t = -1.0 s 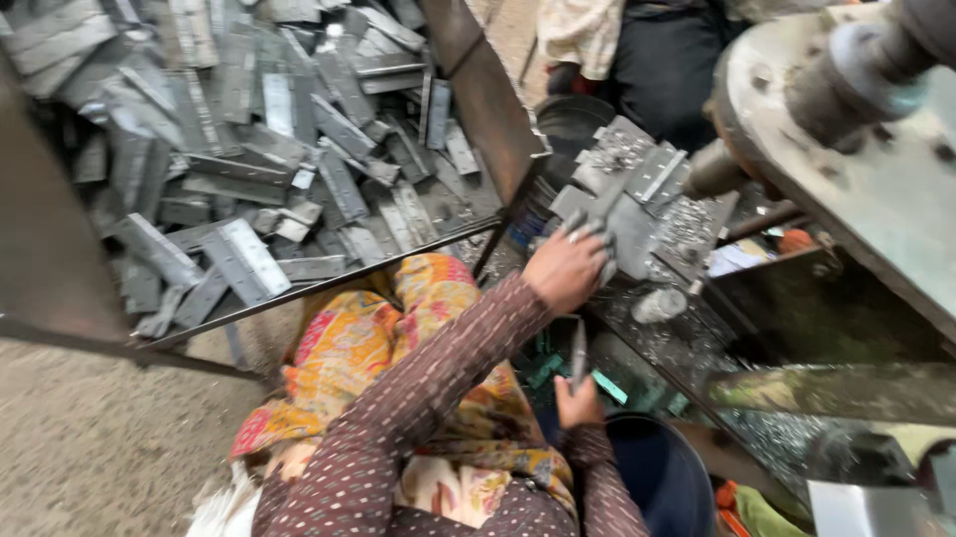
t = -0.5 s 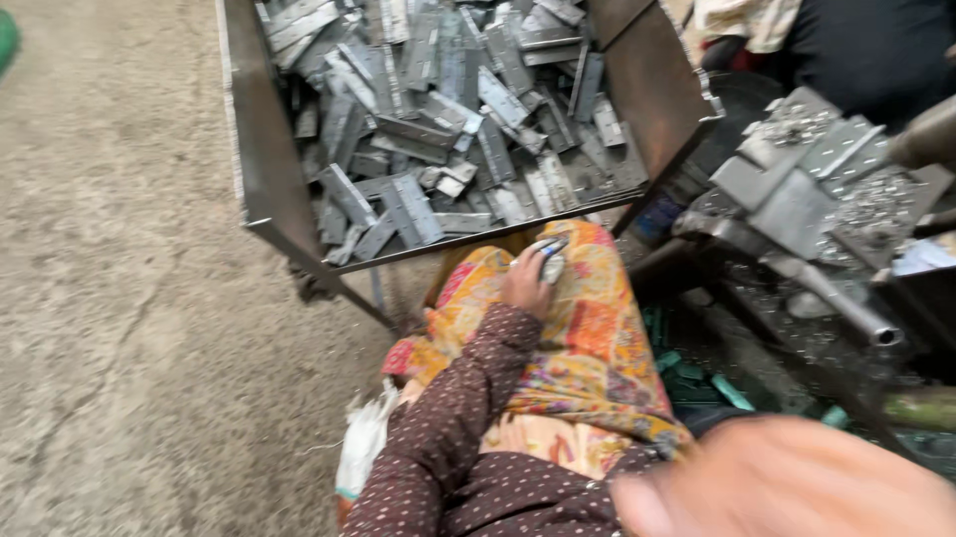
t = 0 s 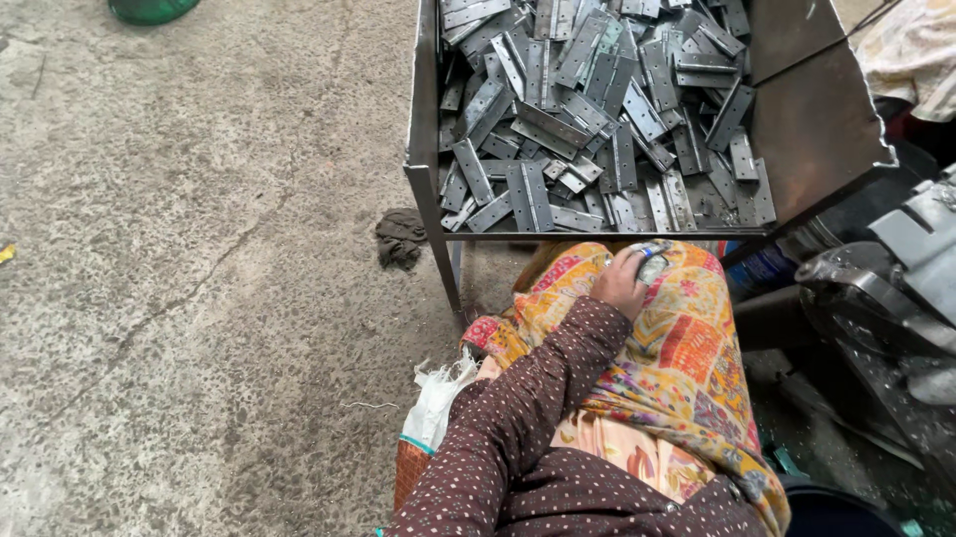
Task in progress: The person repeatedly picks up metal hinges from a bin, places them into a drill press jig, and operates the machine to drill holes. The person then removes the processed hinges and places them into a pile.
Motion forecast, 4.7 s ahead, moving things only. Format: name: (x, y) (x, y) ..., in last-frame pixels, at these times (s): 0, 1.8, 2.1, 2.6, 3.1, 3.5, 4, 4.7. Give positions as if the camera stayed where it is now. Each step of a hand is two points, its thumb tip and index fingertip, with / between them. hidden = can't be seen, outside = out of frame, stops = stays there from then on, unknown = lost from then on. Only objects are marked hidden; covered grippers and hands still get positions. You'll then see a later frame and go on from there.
steel butt hinge: (550, 130) (550, 130) (560, 123) (561, 119) (822, 161) (949, 250) outside (954, 238)
bent metal lever handle: (917, 324) (917, 324) (886, 305) (884, 321) (909, 351) (915, 354) (832, 367) (786, 370)
left hand: (638, 275)/(641, 248) (547, 169)/(554, 145) (526, 132)/(530, 118) (517, 140)/(518, 137) (721, 188)/(725, 186) (867, 305)/(863, 262) (864, 305)/(868, 284) (856, 296)/(856, 280)

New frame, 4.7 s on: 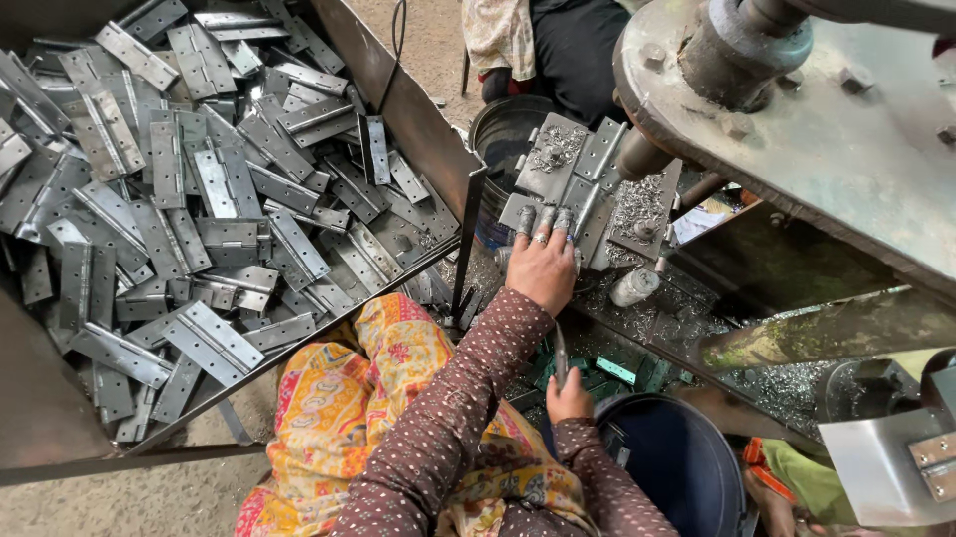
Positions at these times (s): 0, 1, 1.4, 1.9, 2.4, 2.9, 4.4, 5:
steel butt hinge: (586, 216) (594, 180) (595, 184) (595, 163) (595, 166) (582, 241) (581, 222) (579, 205)
bent metal lever handle: (560, 352) (579, 336) (564, 353) (557, 353) (551, 353) (586, 349) (561, 363) (560, 361)
left hand: (570, 264)/(565, 248) (576, 230)/(574, 223) (574, 235)/(572, 230) (579, 214)/(575, 213) (579, 216)/(573, 208) (571, 290)/(568, 270) (573, 253)/(562, 247) (563, 255)/(559, 244)
right hand: (555, 377)/(571, 374) (567, 382)/(593, 379) (557, 381)/(575, 377) (552, 380)/(573, 371) (550, 379)/(564, 378) (605, 345)/(630, 334) (556, 384)/(578, 374) (554, 384)/(574, 380)

